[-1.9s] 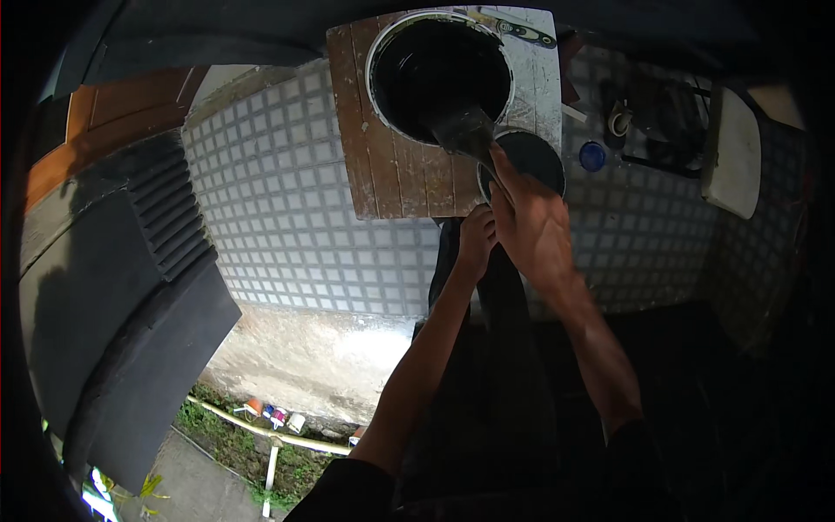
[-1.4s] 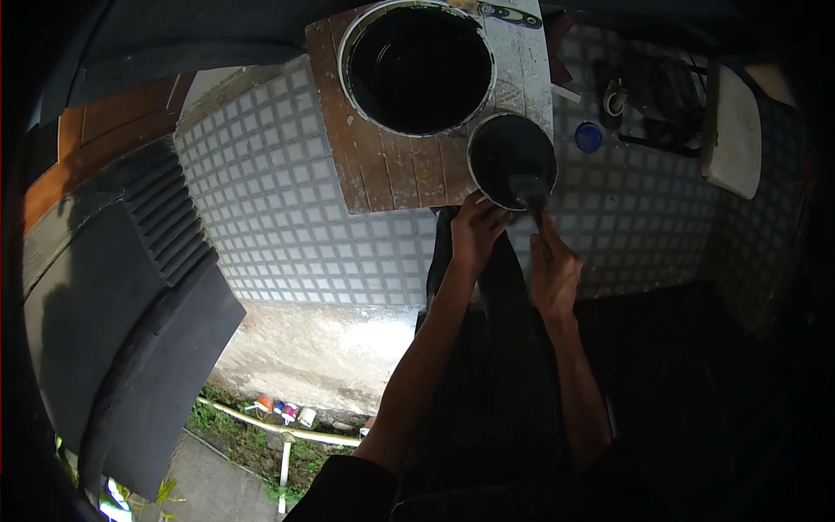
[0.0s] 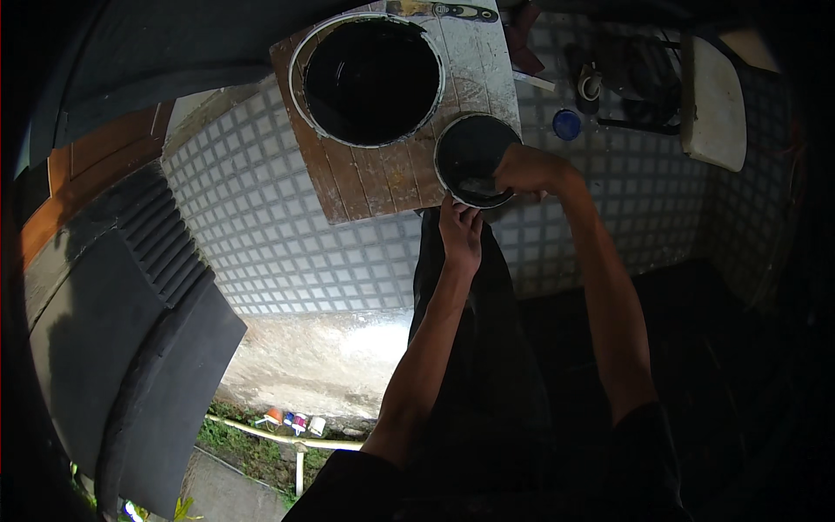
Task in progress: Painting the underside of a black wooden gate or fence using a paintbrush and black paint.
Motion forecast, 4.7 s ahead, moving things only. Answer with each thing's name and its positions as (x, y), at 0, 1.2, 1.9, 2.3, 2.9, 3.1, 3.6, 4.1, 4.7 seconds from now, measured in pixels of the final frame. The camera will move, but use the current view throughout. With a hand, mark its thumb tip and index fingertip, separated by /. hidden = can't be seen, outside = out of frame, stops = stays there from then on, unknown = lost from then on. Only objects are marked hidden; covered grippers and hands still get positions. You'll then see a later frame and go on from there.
wide paintbrush with black-coated bristles: (485, 184) (546, 181) (515, 199) (514, 203) (508, 189) (510, 186) (506, 181) (530, 166) (523, 206)
left hand: (446, 194)/(462, 190) (455, 201)/(482, 193) (465, 211)/(480, 198) (465, 206)/(480, 196) (463, 201)/(484, 191) (462, 199)/(484, 190) (450, 198)/(478, 191) (431, 196)/(461, 191) (405, 170)/(423, 170)
right hand: (503, 187)/(512, 193) (579, 205)/(568, 203) (527, 235)/(527, 209) (530, 216)/(523, 208) (528, 186)/(537, 181) (520, 177)/(529, 165) (513, 167)/(528, 157) (564, 179)/(547, 178) (530, 240)/(515, 238)

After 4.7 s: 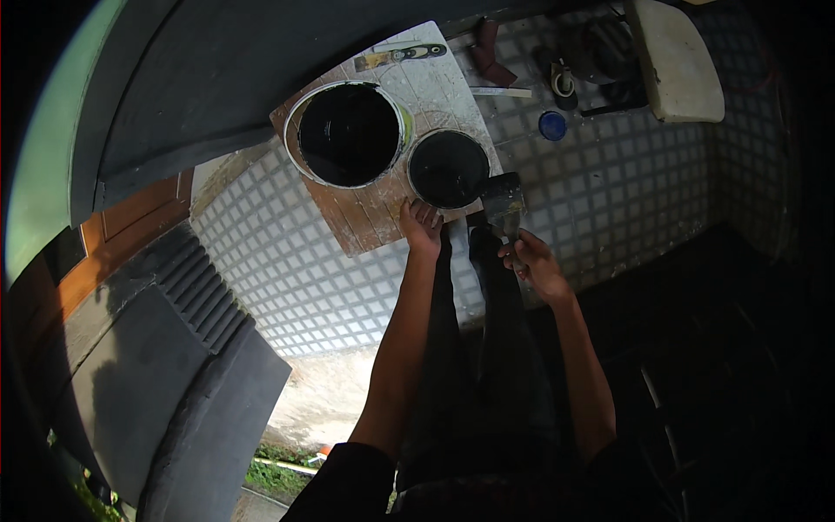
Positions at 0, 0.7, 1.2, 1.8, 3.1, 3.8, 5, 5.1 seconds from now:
wide paintbrush with black-coated bristles: (505, 209) (554, 365) (553, 381) (649, 473) (659, 506) outside (683, 507) (678, 511)
left hand: (402, 199)/(420, 197) (361, 276)/(363, 272) (510, 224)/(502, 214) (589, 216)/(582, 202) (662, 252)/(654, 238) (704, 428)/(699, 428) (707, 438)/(696, 440) (707, 438)/(696, 440)
right hand: (517, 238)/(505, 239) (543, 374)/(538, 369) (537, 383)/(537, 377) (636, 476)/(640, 467) (674, 494)/(658, 500) outside (686, 505)/(676, 504) (681, 509)/(672, 507)

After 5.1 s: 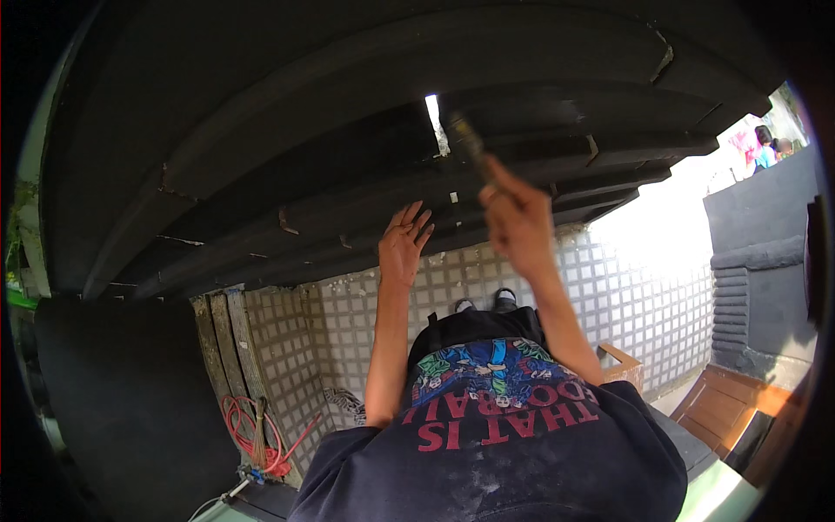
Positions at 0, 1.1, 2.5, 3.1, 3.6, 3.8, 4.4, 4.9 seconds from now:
wide paintbrush with black-coated bristles: (466, 137) (498, 131) (460, 161) (463, 148) (564, 136) (439, 172) (499, 153) (589, 149)
right hand: (495, 190)/(492, 160) (502, 189)/(501, 151) (488, 206)/(485, 179) (485, 194)/(488, 168) (553, 191)/(557, 171) (468, 210)/(463, 193) (508, 199)/(508, 179) (578, 189)/(583, 173)

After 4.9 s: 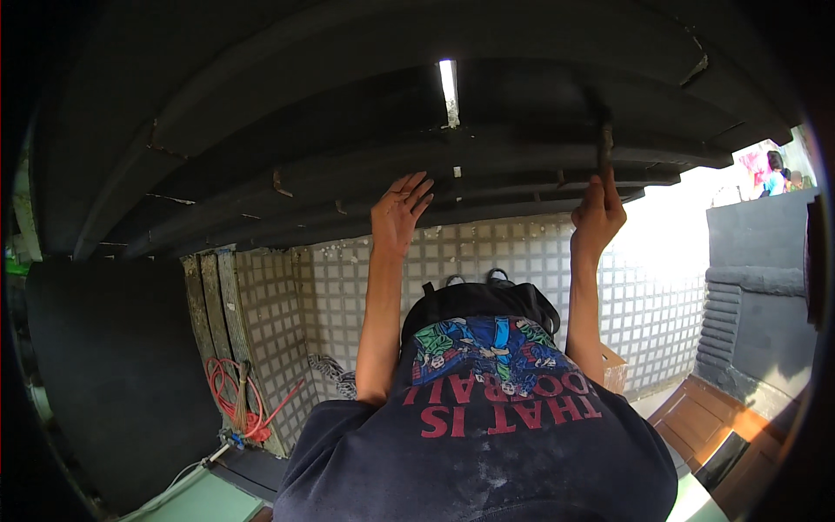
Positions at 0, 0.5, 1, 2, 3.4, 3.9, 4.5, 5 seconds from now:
wide paintbrush with black-coated bristles: (605, 141) (511, 136) (523, 142) (568, 139) (572, 97) (496, 95) (504, 130) (494, 112)
right hand: (589, 180)/(595, 164) (525, 180)/(527, 161) (532, 180)/(536, 163) (572, 180)/(569, 163) (569, 153)/(578, 128) (514, 164)/(510, 124) (542, 177)/(523, 141) (548, 165)/(517, 128)

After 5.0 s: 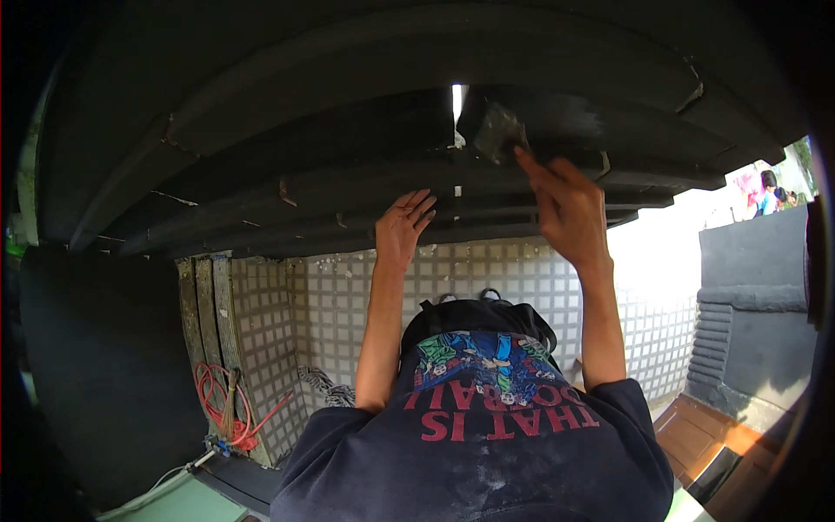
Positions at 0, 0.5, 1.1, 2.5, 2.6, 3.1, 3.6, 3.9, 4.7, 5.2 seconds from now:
wide paintbrush with black-coated bristles: (498, 134) (659, 149) (491, 126) (545, 120) (520, 129) (616, 140) (451, 126) (501, 137) (631, 170) (466, 172)
right hand: (547, 187)/(520, 150) (662, 195)/(670, 163) (516, 193)/(520, 146) (555, 187)/(558, 151) (547, 190)/(549, 154) (598, 203)/(612, 171) (454, 203)/(471, 150) (496, 217)/(518, 167) (611, 212)/(624, 193) (480, 222)/(488, 192)

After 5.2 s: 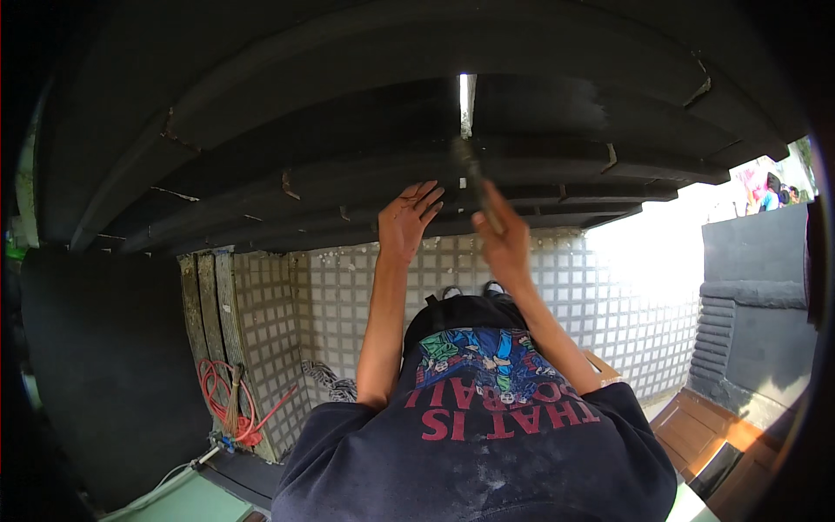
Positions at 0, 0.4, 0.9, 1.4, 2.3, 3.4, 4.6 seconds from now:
wide paintbrush with black-coated bristles: (470, 163) (595, 158) (527, 168) (450, 172) (469, 162) (535, 161) (554, 162)
right hand: (484, 213)/(493, 184) (569, 204)/(586, 185) (526, 213)/(527, 189) (472, 214)/(464, 207) (492, 206)/(482, 185) (524, 217)/(536, 190) (556, 203)/(566, 185)

